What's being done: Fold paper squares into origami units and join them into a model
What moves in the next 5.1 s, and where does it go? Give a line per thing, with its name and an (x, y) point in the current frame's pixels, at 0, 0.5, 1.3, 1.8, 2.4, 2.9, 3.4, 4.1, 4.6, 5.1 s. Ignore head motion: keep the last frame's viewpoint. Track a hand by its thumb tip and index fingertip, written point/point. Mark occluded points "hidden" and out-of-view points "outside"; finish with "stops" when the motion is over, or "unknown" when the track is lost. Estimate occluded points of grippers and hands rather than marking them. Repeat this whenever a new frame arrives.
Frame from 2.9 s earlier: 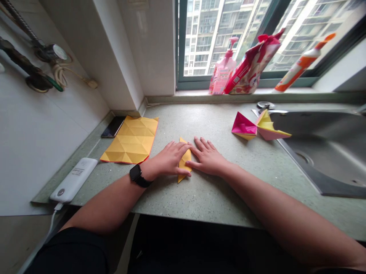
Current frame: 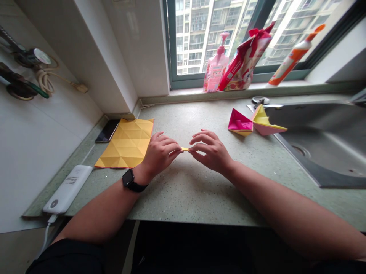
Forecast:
folded yellow origami unit: (184, 149) (188, 138) (193, 147) (194, 151) (188, 156) (191, 155) (189, 159) (188, 153) (193, 135) (216, 117)
left hand: (183, 150)/(180, 153) (170, 137)/(169, 141) (187, 151)/(184, 150) (192, 157)/(192, 146) (187, 150)/(186, 150) (189, 149)/(183, 151) (189, 151)/(181, 157) (185, 147)/(178, 153) (187, 154)/(172, 162) (188, 156)/(176, 163)
right hand: (189, 149)/(189, 154) (201, 138)/(200, 130) (192, 146)/(191, 148) (193, 146)/(192, 145) (193, 149)/(189, 149) (190, 145)/(190, 147) (185, 154)/(186, 146) (185, 155)/(191, 155) (197, 140)/(200, 145) (217, 120)/(217, 128)

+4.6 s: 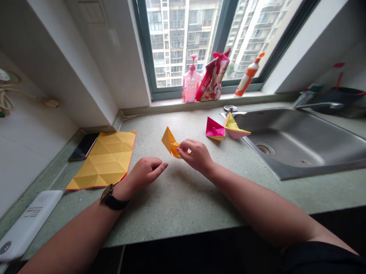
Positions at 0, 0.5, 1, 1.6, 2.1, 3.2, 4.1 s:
folded yellow origami unit: (173, 145) (192, 126) (231, 92) (233, 107) (227, 123) (223, 126) (220, 128)
left hand: (167, 165)/(154, 174) (169, 166)/(158, 174) (198, 150)/(197, 146) (208, 139)/(209, 140) (211, 136)/(212, 139) (210, 137)/(212, 140) (212, 137)/(215, 139)
right hand: (178, 149)/(180, 153) (193, 129)/(194, 136) (235, 94)/(231, 102) (235, 103)/(236, 108) (224, 122)/(225, 123) (223, 124)/(223, 125) (219, 129)/(220, 127)

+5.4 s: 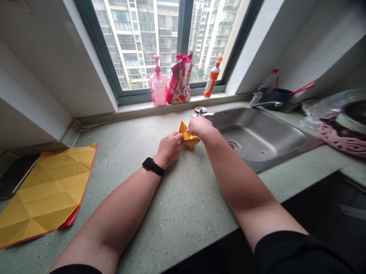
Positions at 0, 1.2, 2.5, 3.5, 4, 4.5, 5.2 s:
left hand: (182, 142)/(183, 143) (188, 145)/(190, 141) (183, 146)/(186, 143) (180, 142)/(183, 144) (181, 144)/(184, 142) (179, 139)/(183, 137) (119, 110)/(127, 139)
right hand: (188, 133)/(191, 130) (187, 134)/(191, 129) (193, 139)/(192, 138) (196, 116)/(195, 117) unknown

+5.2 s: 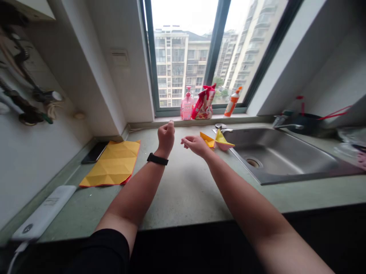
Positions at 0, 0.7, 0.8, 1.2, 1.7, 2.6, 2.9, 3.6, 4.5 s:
creased yellow paper square: (114, 162) (116, 161) (117, 161) (117, 160) (118, 160) (148, 135) (165, 159) (171, 162) (172, 164)
left hand: (171, 119)/(170, 136) (125, 184)/(125, 178) (125, 183)/(125, 180) (125, 180)/(122, 183) (123, 176)/(115, 180) (152, 144)/(150, 147) (188, 169)/(186, 171) (184, 200)/(193, 185) (185, 207)/(193, 185)
right hand: (181, 141)/(181, 146) (165, 161)/(164, 164) (165, 161)/(164, 163) (165, 161)/(164, 163) (167, 161)/(163, 163) (178, 141)/(176, 140) (184, 138)/(183, 138) (176, 156)/(173, 156) (151, 152)/(150, 144)

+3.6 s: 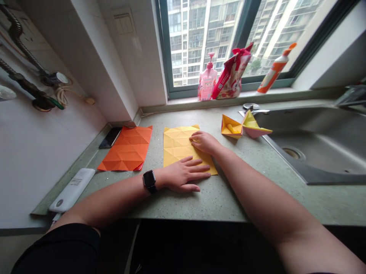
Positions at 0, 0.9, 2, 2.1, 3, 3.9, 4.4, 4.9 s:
left hand: (200, 192)/(211, 177) (201, 200)/(211, 177) (200, 196)/(212, 178) (200, 195)/(212, 179) (181, 184)/(189, 165) (167, 164)/(167, 166) (158, 145)/(154, 148) (156, 140)/(155, 130)
right hand: (191, 142)/(188, 142) (164, 138)/(163, 129) (180, 133)/(182, 126) (184, 129)/(188, 121) (195, 141)/(193, 136) (195, 146)/(192, 141) (197, 137)/(194, 143) (193, 136)/(194, 137)

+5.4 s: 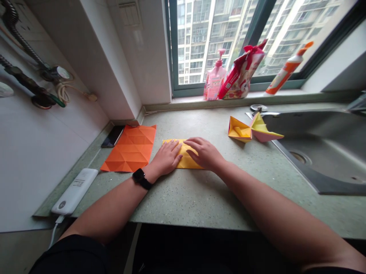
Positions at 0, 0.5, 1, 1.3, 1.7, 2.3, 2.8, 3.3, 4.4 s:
creased yellow paper square: (185, 155) (183, 154) (183, 154) (183, 154) (184, 155) (182, 152) (179, 144) (187, 133) (192, 152)
left hand: (181, 156)/(183, 145) (181, 157)/(180, 145) (176, 152)/(169, 142) (175, 150)/(172, 138) (178, 155)/(179, 145) (184, 166)/(183, 160) (174, 157)/(177, 159) (172, 140)/(171, 142) (187, 158)/(186, 144)
right hand: (188, 150)/(182, 143) (179, 159)/(178, 147) (189, 151)/(193, 140) (189, 151)/(192, 140) (195, 148)/(193, 140) (198, 147)/(193, 142) (198, 141)/(195, 146) (219, 123)/(197, 127) (197, 141)/(194, 136)

